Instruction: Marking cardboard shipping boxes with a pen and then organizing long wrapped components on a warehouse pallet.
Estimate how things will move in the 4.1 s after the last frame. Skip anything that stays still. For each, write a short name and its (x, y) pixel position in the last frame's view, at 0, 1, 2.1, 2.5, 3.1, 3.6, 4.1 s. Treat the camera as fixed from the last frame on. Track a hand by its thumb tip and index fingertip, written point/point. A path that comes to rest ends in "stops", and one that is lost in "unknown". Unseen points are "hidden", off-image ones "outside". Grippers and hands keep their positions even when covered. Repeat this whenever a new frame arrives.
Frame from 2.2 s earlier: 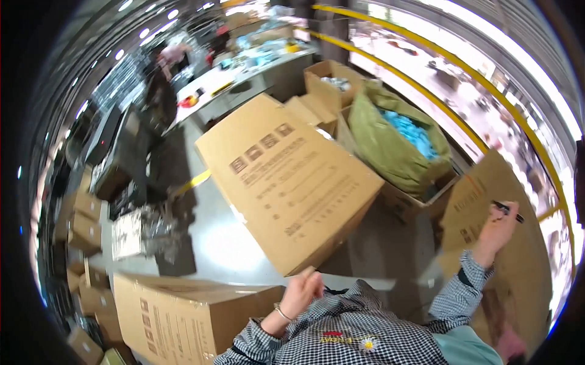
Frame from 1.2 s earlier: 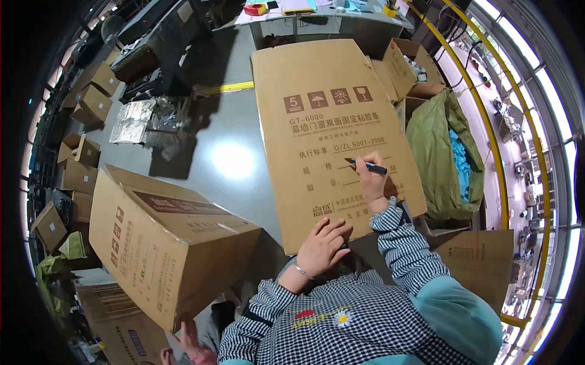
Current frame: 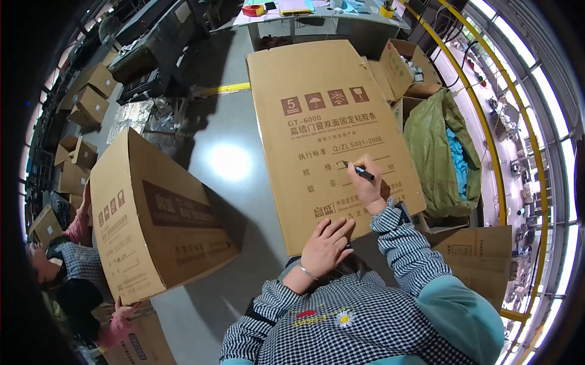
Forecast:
black marker pen: (360, 171) (357, 173) (365, 172) (364, 174) (364, 177) (394, 155) (386, 168)
black marker cap: hidden (347, 246) (345, 248) (343, 250) (343, 252) (359, 240) hidden
large printed cardboard box: hidden (328, 141) (329, 139) (332, 137) (332, 139) (337, 138) (353, 131)
right hand: (350, 165)/(357, 168) (346, 168)/(353, 169) (353, 165)/(359, 170) (355, 165)/(361, 170) (353, 169)/(360, 173) (384, 150)/(390, 156) (378, 160)/(383, 165)

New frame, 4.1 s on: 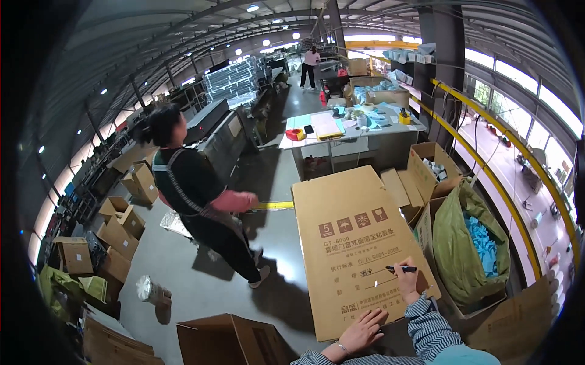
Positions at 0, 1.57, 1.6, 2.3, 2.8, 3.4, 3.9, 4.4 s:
black marker pen: (402, 269) (401, 269) (400, 269) (394, 270) (396, 268) (398, 269) (402, 268) (419, 325)
large printed cardboard box: (358, 246) (358, 254) (357, 255) (358, 257) (357, 258) (356, 258) (357, 259) (369, 273)
left hand: (382, 334)/(375, 328) (379, 333)/(372, 328) (379, 333)/(371, 329) (381, 336)/(373, 331) (379, 336)/(371, 331) (379, 336)/(370, 332) (380, 337)/(370, 334) outside
right hand: (395, 265)/(400, 267) (391, 266)/(395, 268) (390, 267)/(395, 269) (384, 266)/(390, 268) (386, 265)/(391, 268) (390, 263)/(394, 266) (394, 263)/(398, 266) (426, 320)/(435, 309)

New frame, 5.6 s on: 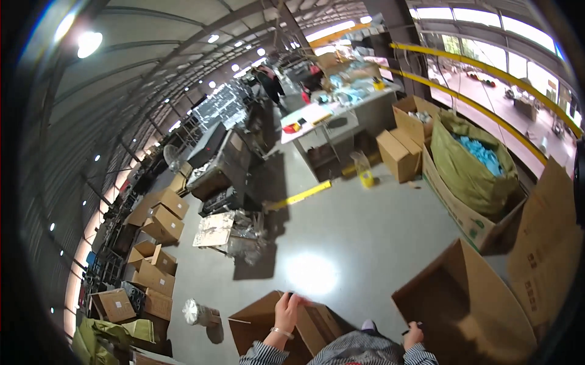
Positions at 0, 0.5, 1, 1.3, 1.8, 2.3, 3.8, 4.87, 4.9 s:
black marker pen: (412, 328) (388, 252) (415, 173) (370, 216) (368, 185) (339, 214) stops
large printed cardboard box: (462, 310) (377, 257) (293, 217) (308, 210) (320, 200) (326, 203) stops
left hand: (295, 293)/(302, 297) (250, 297)/(257, 299) (271, 275)/(276, 268) (354, 241)/(355, 231) (328, 261)/(323, 258) (333, 261)/(328, 257) stops
right hand: (409, 329)/(411, 326) (378, 247)/(383, 248) (406, 168)/(410, 163) (363, 216)/(370, 203) (356, 180)/(359, 174) (330, 212)/(335, 213) (332, 215)/(335, 214) stops

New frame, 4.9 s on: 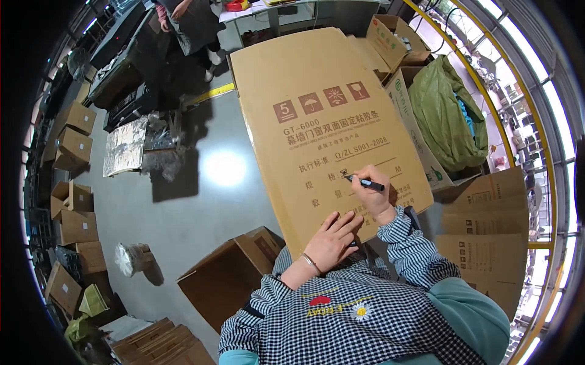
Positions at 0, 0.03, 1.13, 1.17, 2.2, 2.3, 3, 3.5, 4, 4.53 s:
black marker pen: (367, 182) (367, 183) (374, 180) (374, 179) (381, 170) (384, 173) (387, 173) (394, 157) (388, 164) (393, 163)
left hand: (356, 249)/(349, 239) (356, 249)/(349, 239) (356, 250)/(348, 241) (356, 250)/(348, 241) (358, 246)/(349, 238) (357, 247)/(347, 239) (355, 248)/(346, 241) (359, 243)/(350, 238) (374, 244)/(365, 238) (375, 244)/(365, 239)
right hand: (354, 177)/(361, 178) (355, 178)/(361, 178) (360, 173)/(368, 175) (360, 173)/(368, 175) (369, 166)/(375, 167) (370, 166)/(376, 168) (375, 165)/(381, 168) (386, 154)/(391, 159) (377, 159)/(382, 162) (381, 158)/(386, 161)

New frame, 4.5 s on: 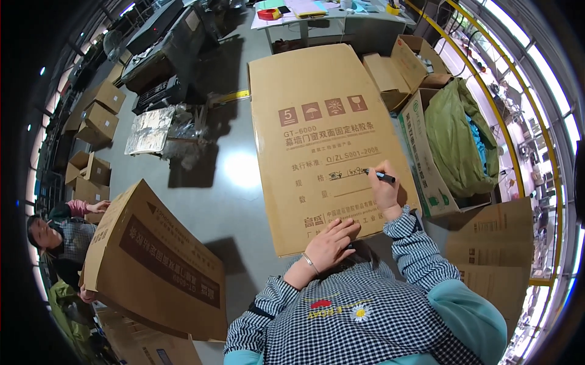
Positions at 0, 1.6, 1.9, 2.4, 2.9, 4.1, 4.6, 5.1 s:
black marker pen: (381, 175) (422, 142) (227, 143) (193, 71) (171, 37) hidden outside outside
black marker cap: hidden (276, 243) (217, 166) (193, 92) (172, 52) hidden outside hidden
large printed cardboard box: (329, 148) (317, 149) (298, 125) stops
left hand: (353, 250)/(344, 244) (283, 242)/(284, 235) (221, 168)/(220, 164) (193, 92)/(195, 93) (174, 53)/(175, 53) outside outside outside
right hand: (370, 169)/(375, 173) (415, 134)/(411, 122) (248, 135)/(240, 134) (201, 80)/(202, 83) (181, 43)/(178, 48) (251, 0)/(252, 2) outside outside

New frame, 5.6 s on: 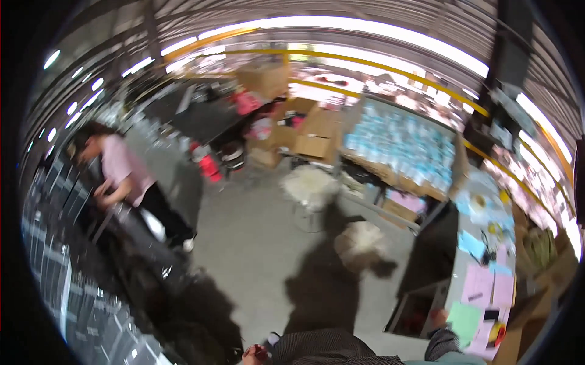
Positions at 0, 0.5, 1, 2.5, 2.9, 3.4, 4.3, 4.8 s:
left hand: (252, 348)/(256, 348) outside outside (195, 362)/outside (202, 362)/(217, 363) outside outside outside
right hand: (428, 313)/(429, 315) (198, 321)/(193, 317) (177, 356)/(153, 349) (183, 320)/(156, 322) (178, 304)/(161, 316) (160, 355)/outside outside (156, 343)/(138, 342)

